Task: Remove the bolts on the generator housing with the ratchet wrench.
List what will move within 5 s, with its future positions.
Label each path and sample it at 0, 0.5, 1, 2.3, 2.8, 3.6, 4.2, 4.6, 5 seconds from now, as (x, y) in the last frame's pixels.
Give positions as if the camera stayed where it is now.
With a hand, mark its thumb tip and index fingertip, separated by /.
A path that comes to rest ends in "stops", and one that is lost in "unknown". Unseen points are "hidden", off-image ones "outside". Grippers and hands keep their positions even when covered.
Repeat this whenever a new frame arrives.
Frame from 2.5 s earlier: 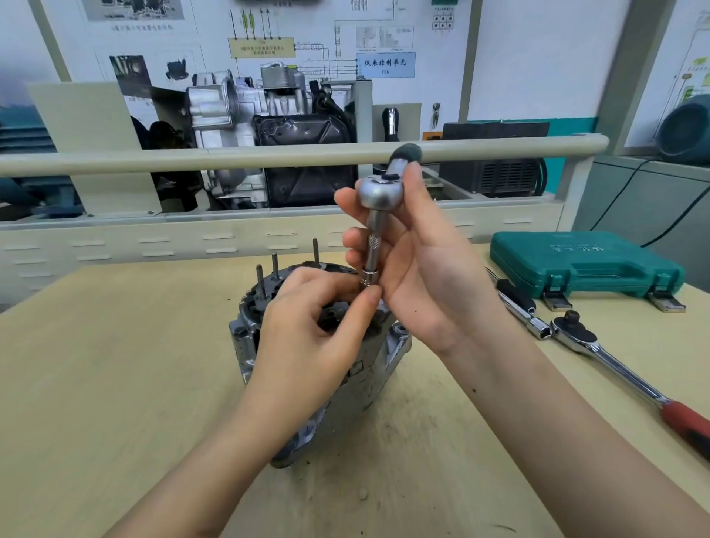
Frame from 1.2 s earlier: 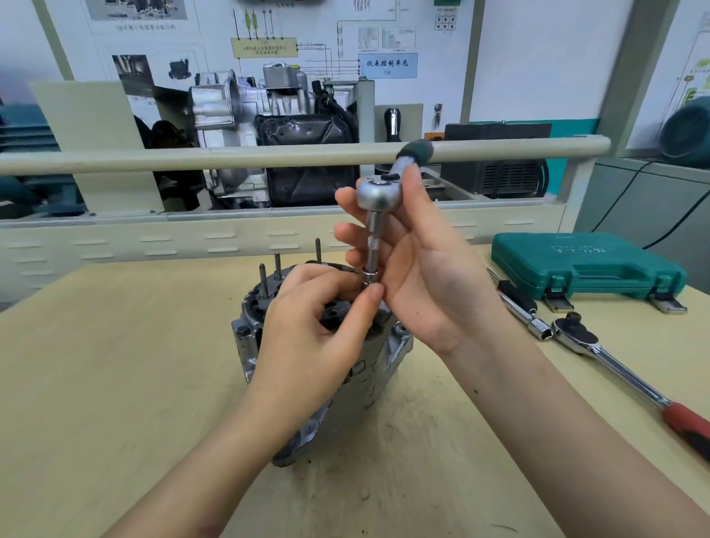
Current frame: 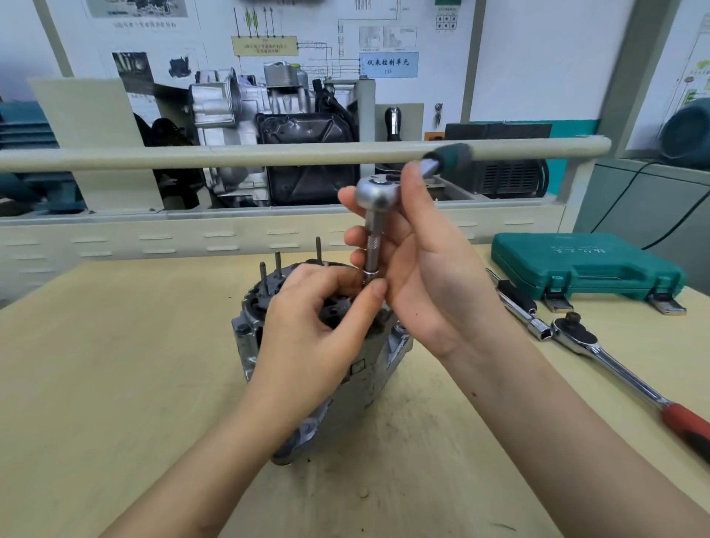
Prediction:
right hand: (408, 171)/(345, 191) (401, 180)/(360, 185) (403, 180)/(376, 185) (400, 181)/(380, 187) (414, 168)/(362, 193) (402, 175)/(372, 185) (408, 170)/(349, 180) (407, 173)/(357, 186) (411, 171)/(361, 178)

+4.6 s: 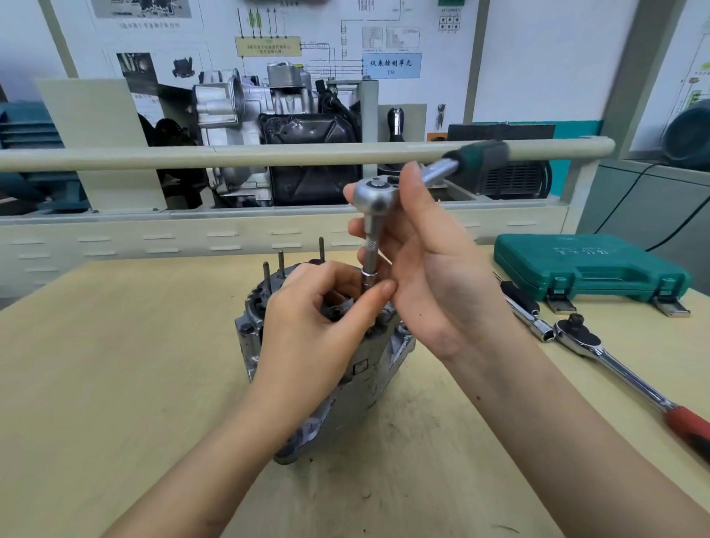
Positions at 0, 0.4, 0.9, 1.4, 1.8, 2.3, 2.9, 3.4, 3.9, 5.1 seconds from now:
left hand: (398, 285)/(379, 294) (391, 285)/(379, 294) (395, 287)/(389, 301) (399, 285)/(390, 283) (393, 284)/(379, 297) (393, 282)/(384, 296) (394, 282)/(385, 295) (394, 283)/(377, 301) (388, 285)/(376, 302) (388, 285)/(369, 307)
right hand: (411, 174)/(361, 187) (415, 172)/(365, 179) (421, 166)/(354, 191) (417, 171)/(364, 189) (400, 181)/(386, 182) (414, 170)/(366, 176) (413, 169)/(356, 190) (413, 169)/(357, 195) (408, 175)/(344, 185) (404, 184)/(368, 180)

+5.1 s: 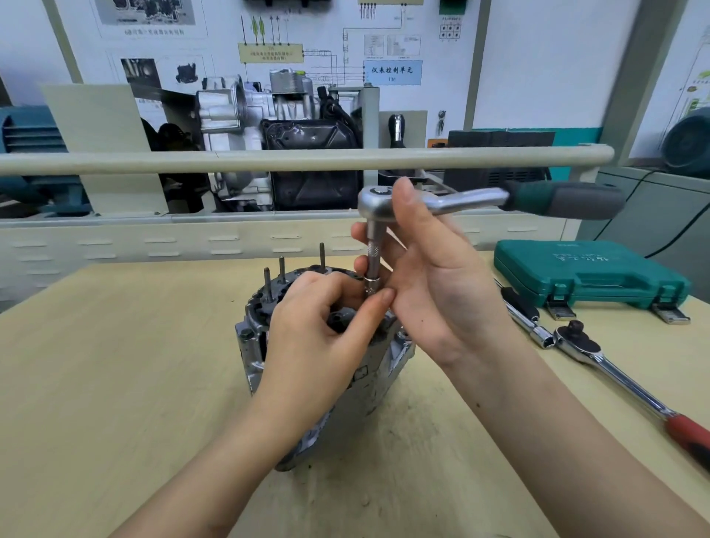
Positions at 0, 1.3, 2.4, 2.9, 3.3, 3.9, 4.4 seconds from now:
right hand: (405, 192)/(369, 188) (407, 190)/(373, 194) (419, 178)/(341, 197) (418, 181)/(351, 205) (407, 190)/(369, 187) (411, 185)/(365, 179) (413, 181)/(358, 189)

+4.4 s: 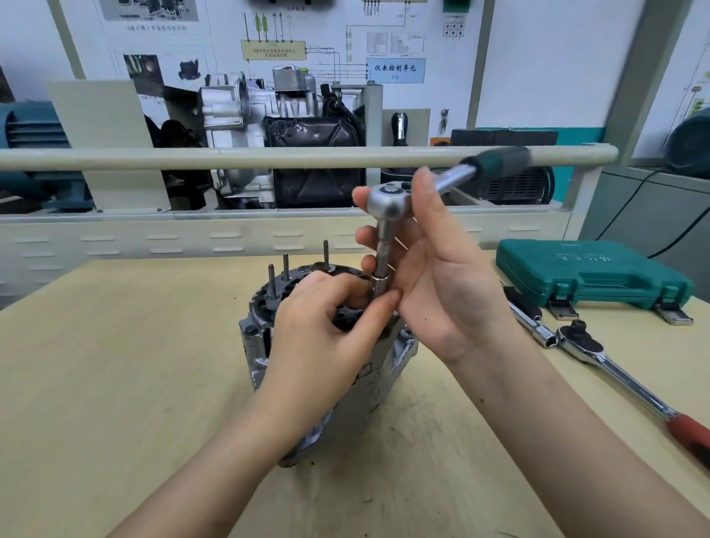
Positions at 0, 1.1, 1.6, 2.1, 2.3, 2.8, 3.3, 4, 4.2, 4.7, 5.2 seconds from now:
left hand: (405, 292)/(371, 308) (395, 293)/(386, 295) (394, 290)/(378, 306) (394, 293)/(380, 308) (398, 293)/(381, 305) (394, 293)/(377, 310) (388, 291)/(382, 304) stops
right hand: (420, 178)/(364, 186) (431, 174)/(360, 194) (419, 181)/(350, 190) (420, 186)/(362, 185) (418, 184)/(358, 188) (419, 185)/(372, 181) (425, 175)/(365, 180) (423, 177)/(361, 181) (419, 184)/(366, 179) (422, 179)/(367, 179) (428, 175)/(359, 195)

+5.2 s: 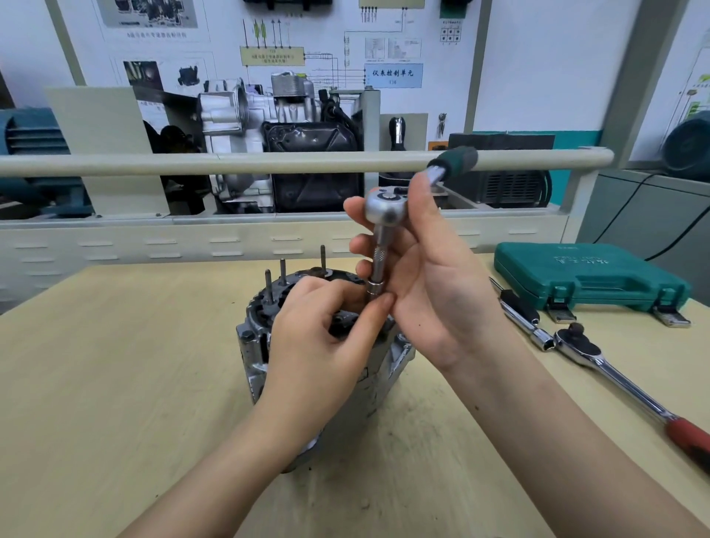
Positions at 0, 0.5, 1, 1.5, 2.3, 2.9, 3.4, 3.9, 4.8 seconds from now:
green-handled ratchet wrench with extension and socket: (392, 205) (394, 204) (394, 207) (397, 201) (432, 177) (473, 150) (465, 156) (455, 160) (459, 160)
long dark bolt: hidden hidden hidden hidden (370, 332) (366, 306) (234, 278) (195, 399) (188, 410)
left hand: (386, 297)/(376, 309) (398, 297)/(386, 301) (392, 298)/(377, 313) (380, 328)/(377, 308) (379, 314)/(388, 285) (360, 280)/(367, 255) (245, 244)/(244, 210) (202, 375)/(203, 373) (202, 392)/(197, 381)
right hand: (421, 182)/(354, 201) (421, 181)/(345, 204) (415, 187)/(362, 189) (421, 176)/(361, 196) (465, 151)/(403, 168) (513, 132)/(456, 141) (509, 136)/(455, 151) (502, 140)/(458, 161) (503, 134)/(460, 158)

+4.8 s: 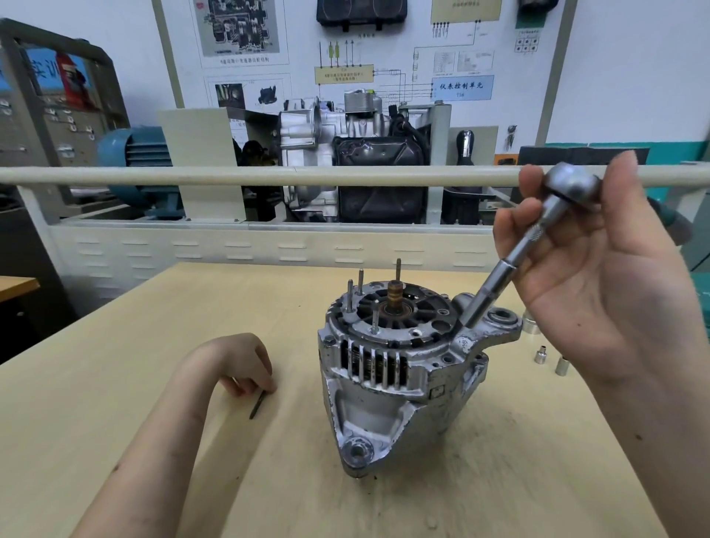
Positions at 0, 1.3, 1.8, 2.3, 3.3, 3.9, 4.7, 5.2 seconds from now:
green-handled ratchet wrench with extension and socket: (575, 185) (596, 177) (504, 222) (458, 247) (462, 245) (429, 248) (467, 288) (472, 245)
silver generator (alternator): (404, 373) (398, 377) (390, 371) (394, 383) stops
left hand: (273, 388)/(269, 377) (344, 292)/(358, 289) (309, 295)/(323, 301) (419, 302)/(438, 314) (437, 370)/(436, 361) (403, 370)/(419, 367) (441, 396)/(440, 362) (431, 420)/(437, 362)
right hand: (628, 159)/(581, 185) (645, 150)/(610, 181) (532, 200)/(483, 227) (483, 225)/(427, 241) (478, 226)/(438, 242) (431, 231)/(407, 255) (405, 262)/(448, 264) (459, 211)/(465, 240)

